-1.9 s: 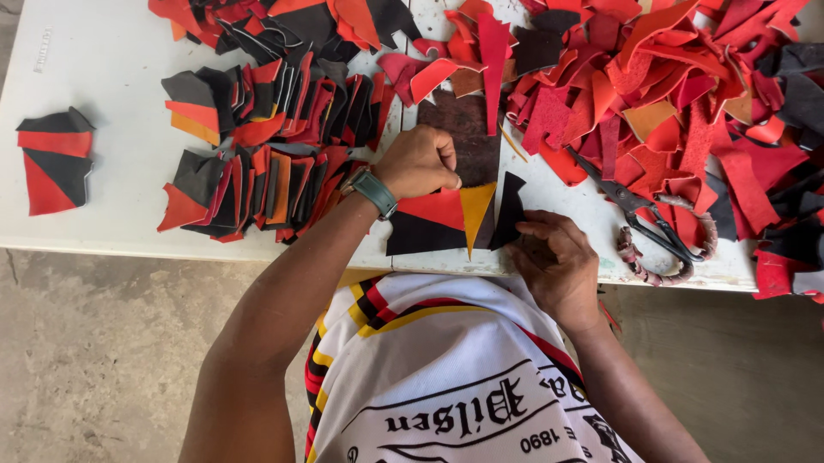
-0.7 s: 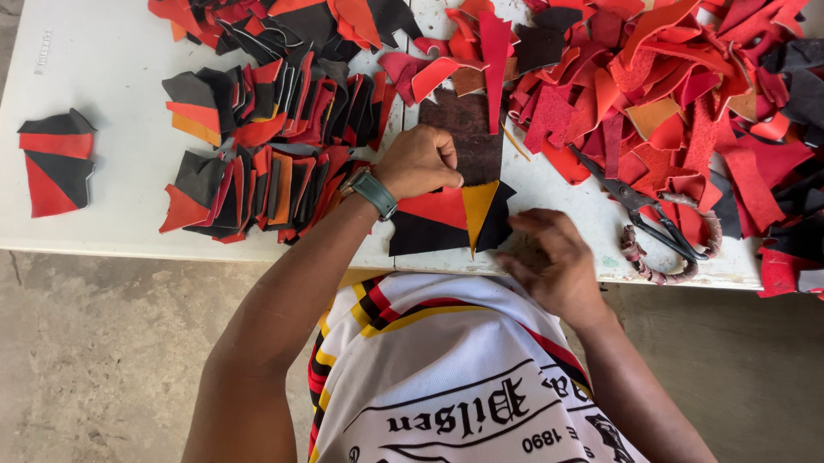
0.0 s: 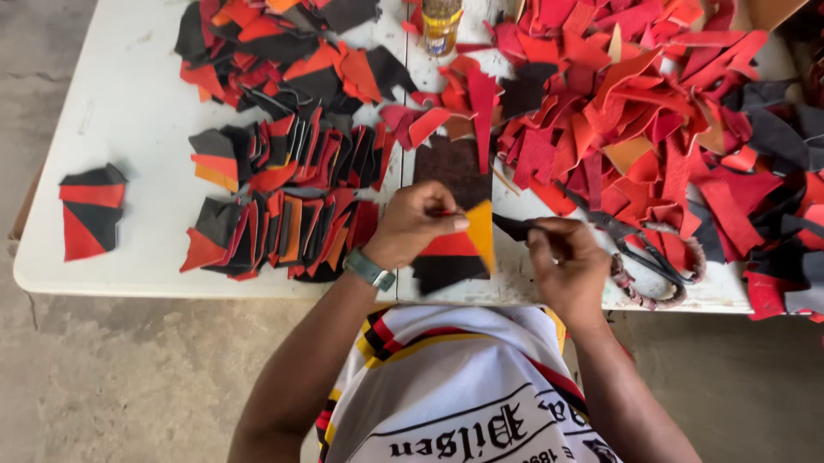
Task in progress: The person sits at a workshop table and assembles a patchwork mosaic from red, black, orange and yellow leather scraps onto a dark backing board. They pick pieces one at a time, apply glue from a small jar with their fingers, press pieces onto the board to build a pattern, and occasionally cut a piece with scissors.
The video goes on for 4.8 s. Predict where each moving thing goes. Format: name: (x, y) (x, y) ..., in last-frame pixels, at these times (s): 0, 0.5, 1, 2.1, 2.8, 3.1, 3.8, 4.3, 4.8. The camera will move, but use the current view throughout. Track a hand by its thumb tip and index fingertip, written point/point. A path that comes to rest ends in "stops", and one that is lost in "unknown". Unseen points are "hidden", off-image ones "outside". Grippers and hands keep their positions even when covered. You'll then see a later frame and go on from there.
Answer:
red, yellow and black leather patchwork piece: (457, 246) (479, 227) (469, 219) (189, 244) stops
orange-red and black leather piece: (375, 73) (375, 73) (375, 73) (375, 73) (375, 73) (374, 71) (440, 197) (453, 224) (449, 234)
scissors with cloth-wrapped handles: (627, 239) (627, 239) (627, 239) (627, 239) (627, 239) (627, 239) (624, 252) (631, 233) (641, 229)
left hand: (468, 223)/(457, 212) (455, 196)/(438, 195) (444, 181)/(428, 179) (218, 238)/(213, 214) (344, 87)/(321, 67) (369, 93)/(333, 55) (408, 194)/(394, 205) (425, 236)/(403, 219) (435, 193)/(442, 188)
right hand: (529, 235)/(534, 224) (519, 224)/(524, 200) (474, 213)/(487, 193) (533, 233)/(540, 227) (524, 252)/(527, 239) (600, 261)/(624, 239) (627, 285)/(627, 269) (616, 274)/(618, 254) (623, 262)/(625, 253)

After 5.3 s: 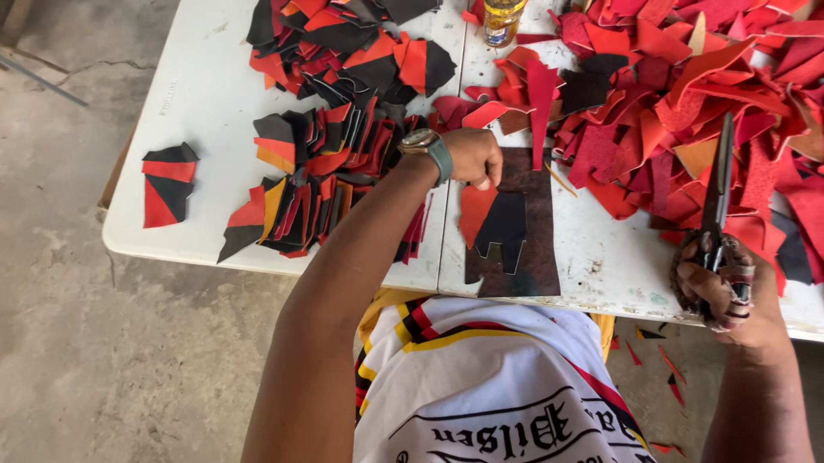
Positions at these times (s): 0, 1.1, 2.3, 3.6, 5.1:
orange-red and black leather piece: (494, 224) (501, 241) (491, 227) (496, 209) (497, 209)
scissors with cloth-wrapped handles: (712, 234) (712, 240) (714, 235) (710, 234) (649, 253)
left hand: (482, 189)/(493, 182) (503, 221)/(516, 222) (489, 208)/(490, 195) (475, 199)/(463, 207) (477, 270)/(459, 220)
right hand: (687, 272)/(690, 263) (689, 273)/(690, 258) (689, 269)/(691, 259) (686, 268)/(688, 252) (660, 289)/(682, 256)

